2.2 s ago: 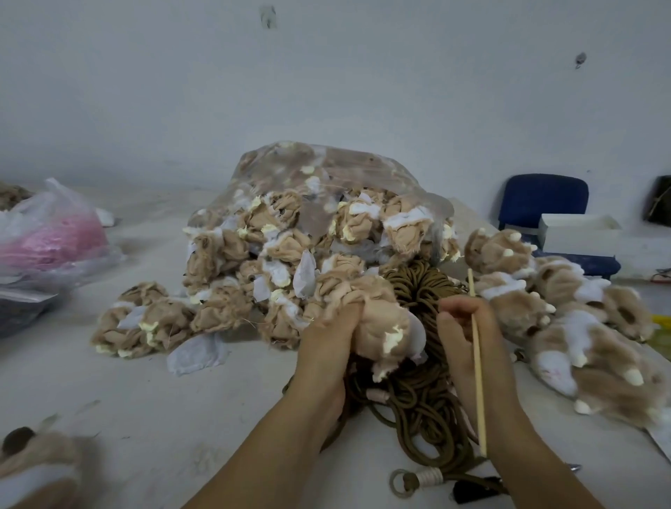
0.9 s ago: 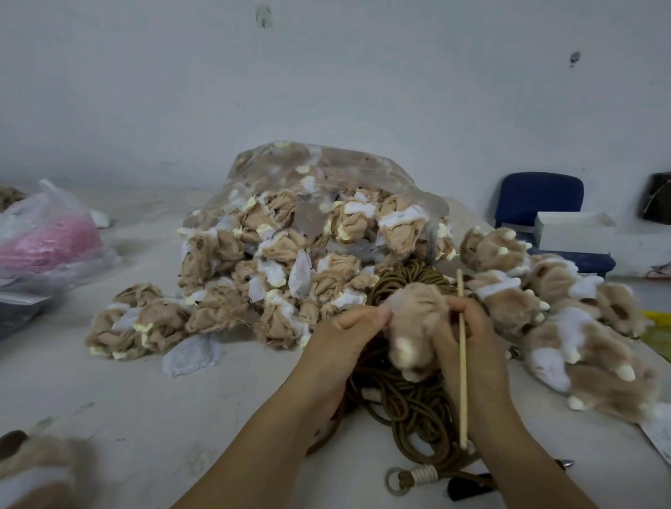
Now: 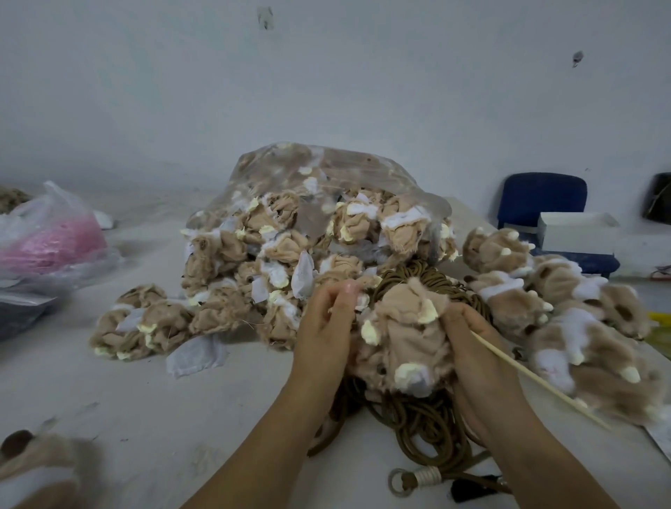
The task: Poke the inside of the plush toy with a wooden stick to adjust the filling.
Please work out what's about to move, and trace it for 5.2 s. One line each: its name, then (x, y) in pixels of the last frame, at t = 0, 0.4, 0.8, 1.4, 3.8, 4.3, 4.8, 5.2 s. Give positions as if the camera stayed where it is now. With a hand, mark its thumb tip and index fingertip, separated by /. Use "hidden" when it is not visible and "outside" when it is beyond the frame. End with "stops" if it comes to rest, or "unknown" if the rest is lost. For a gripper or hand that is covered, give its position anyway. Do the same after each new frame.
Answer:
tan and white plush toy: (404, 340) (382, 332) (381, 335) (374, 348) (351, 335) (390, 312) (397, 346) (396, 342)
thin wooden stick: (529, 374) (478, 367) (445, 375) (473, 372) (482, 366) (519, 359) (482, 356) (450, 369)
left hand: (356, 276)/(368, 285) (361, 288)/(380, 291) (360, 285)/(384, 294) (349, 281)/(374, 298) (327, 304)/(340, 297) (343, 290)/(364, 292) (390, 303)/(378, 328) (386, 302)/(386, 326)
right hand: (442, 304)/(424, 323) (419, 310)/(403, 315) (397, 328)/(400, 317) (418, 319)/(414, 307) (410, 327)/(404, 324) (434, 308)/(432, 313) (430, 311)/(426, 297) (411, 309)/(406, 321)

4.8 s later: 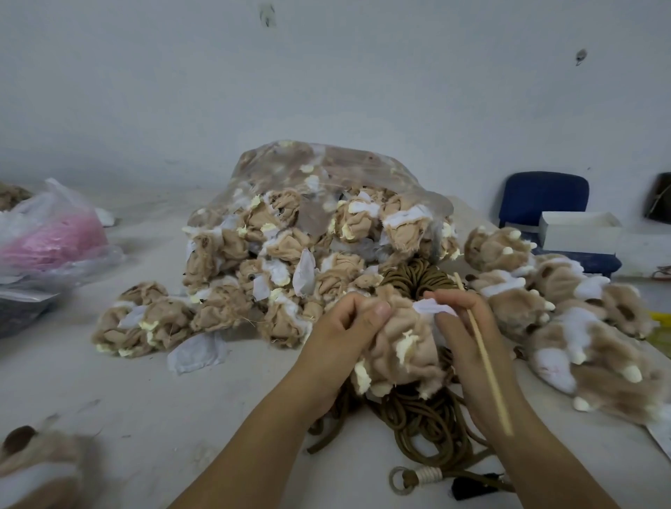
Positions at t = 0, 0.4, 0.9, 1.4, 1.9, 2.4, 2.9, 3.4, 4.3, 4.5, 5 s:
tan and white plush toy: (398, 344) (397, 341) (403, 333) (403, 340) (393, 326) (406, 325) (384, 326) (396, 345) (412, 339) (401, 345) (411, 336)
thin wooden stick: (483, 355) (452, 368) (453, 372) (464, 372) (424, 366) (440, 363) (429, 364) (443, 359) (453, 371) (460, 375) (502, 374)
left hand: (392, 302)/(379, 327) (387, 300)/(387, 325) (378, 306)/(380, 314) (404, 328)/(398, 322) (383, 319)/(391, 315) (411, 340)/(405, 331) (383, 321)/(394, 310) (396, 322)/(404, 322) (409, 322)/(411, 305) (396, 315)/(418, 316) (406, 338)/(410, 320)
right hand: (432, 309)/(428, 296) (413, 308)/(408, 320) (419, 319)/(418, 319) (423, 310)/(419, 317) (394, 326)/(405, 321) (417, 324)/(419, 309) (383, 338)/(411, 334) (414, 322)/(431, 336) (428, 315)/(431, 331) (426, 314)/(426, 326) (446, 297)/(425, 306)

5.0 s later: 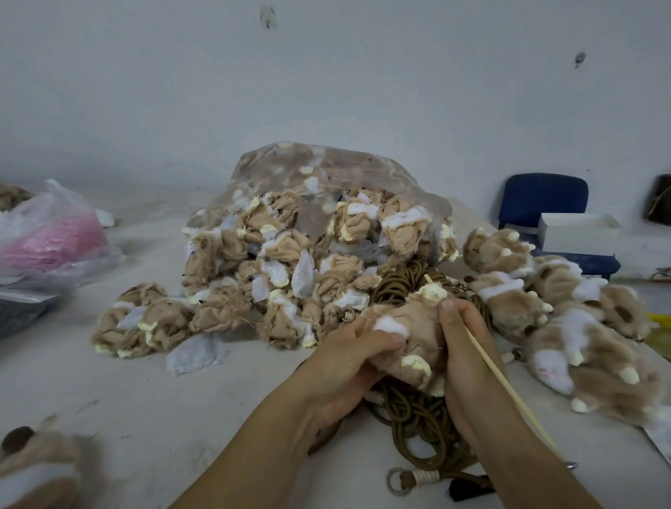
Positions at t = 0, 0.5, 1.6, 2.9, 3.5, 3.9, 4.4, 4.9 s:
tan and white plush toy: (410, 339) (403, 348) (396, 315) (416, 337) (427, 367) (426, 348) (418, 364) (415, 367)
thin wooden stick: (501, 378) (459, 374) (439, 374) (502, 386) (523, 376) (519, 385) (523, 393) (521, 381)
left hand: (405, 341)/(409, 322) (408, 329)/(428, 330) (400, 323)/(404, 315) (420, 356)/(423, 351) (438, 387)/(449, 378) (455, 368)/(455, 387) (416, 370)/(430, 370) (414, 375)/(432, 365)
right hand: (446, 300)/(424, 309) (447, 305)/(425, 318) (408, 322)/(412, 329) (459, 300)/(418, 310) (435, 310)/(419, 339) (456, 305)/(432, 331) (449, 312)/(429, 355) (427, 309)/(425, 357)

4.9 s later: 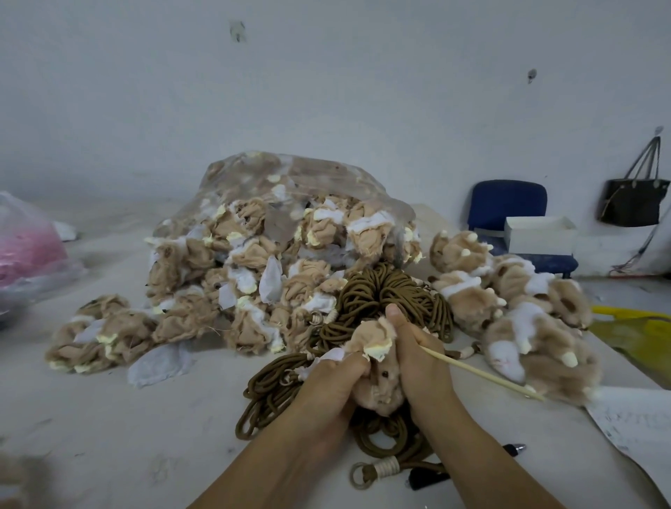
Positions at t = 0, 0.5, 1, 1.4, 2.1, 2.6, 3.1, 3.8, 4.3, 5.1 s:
tan and white plush toy: (375, 363) (369, 355) (370, 344) (363, 349) (350, 343) (334, 354) (343, 349) (345, 345) (334, 345) (328, 338)
thin wooden stick: (472, 369) (440, 370) (442, 372) (428, 386) (396, 375) (415, 404) (409, 391) (436, 382) (379, 375) (384, 383)
left hand: (374, 371)/(391, 360) (377, 348)/(393, 363) (403, 355)/(403, 360) (361, 350)/(373, 340) (350, 351)/(362, 334) (330, 357)/(346, 328) (357, 344)/(359, 330) (332, 339)/(349, 337) (314, 326)/(331, 317) (310, 320)/(326, 302)
right hand: (386, 307)/(385, 353) (389, 302)/(385, 340) (402, 300)/(388, 331) (389, 302)/(367, 323) (371, 319)/(382, 328) (345, 352)/(336, 345) (354, 351)/(361, 359) (359, 357)/(369, 353) (344, 347)/(356, 329) (337, 341)/(337, 332)

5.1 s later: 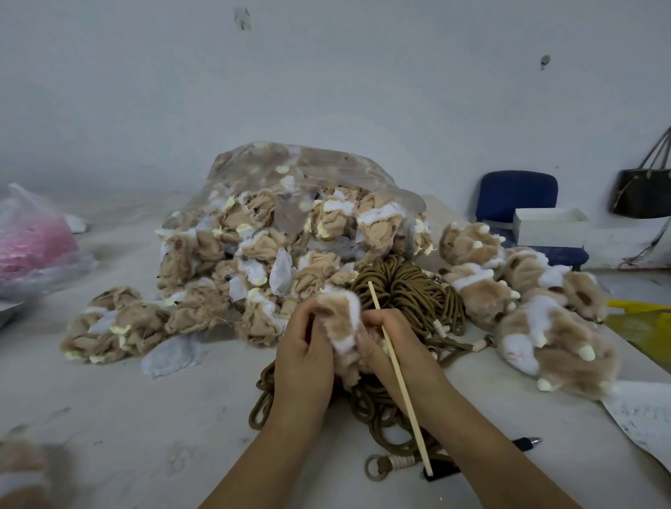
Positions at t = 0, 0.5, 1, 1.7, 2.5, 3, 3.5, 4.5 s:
tan and white plush toy: (342, 332) (338, 336) (369, 342) (375, 342) (374, 326) (375, 330) (368, 335) (372, 348)
thin wooden stick: (399, 377) (395, 387) (426, 364) (437, 368) (417, 376) (419, 380) (411, 387) (412, 378)
left hand: (323, 313)/(339, 295) (317, 310)/(338, 302) (362, 323)/(364, 313) (343, 315)/(340, 326) (367, 330)/(362, 325) (370, 335)/(370, 317) (360, 335)/(363, 324) (354, 348)/(365, 351)
right hand: (351, 334)/(351, 325) (341, 346)/(359, 343) (369, 334)/(375, 332) (384, 327)/(384, 322) (377, 336)/(388, 329) (378, 340)/(386, 331) (366, 345)/(377, 341) (387, 330)/(383, 332)

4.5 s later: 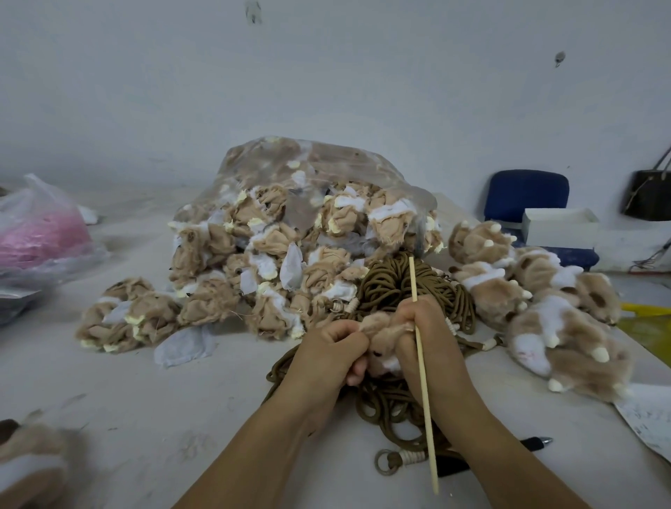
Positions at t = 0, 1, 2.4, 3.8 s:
tan and white plush toy: (383, 342) (376, 320) (384, 319) (377, 309)
thin wooden stick: (423, 373) (402, 366) (453, 362) (431, 363)
left hand: (364, 342)/(375, 345) (363, 310)/(372, 315) (369, 322)/(374, 340) (351, 301)/(366, 293)
right hand: (398, 325)/(394, 327) (364, 331)/(382, 315) (416, 298)/(406, 317) (397, 314)/(412, 288)

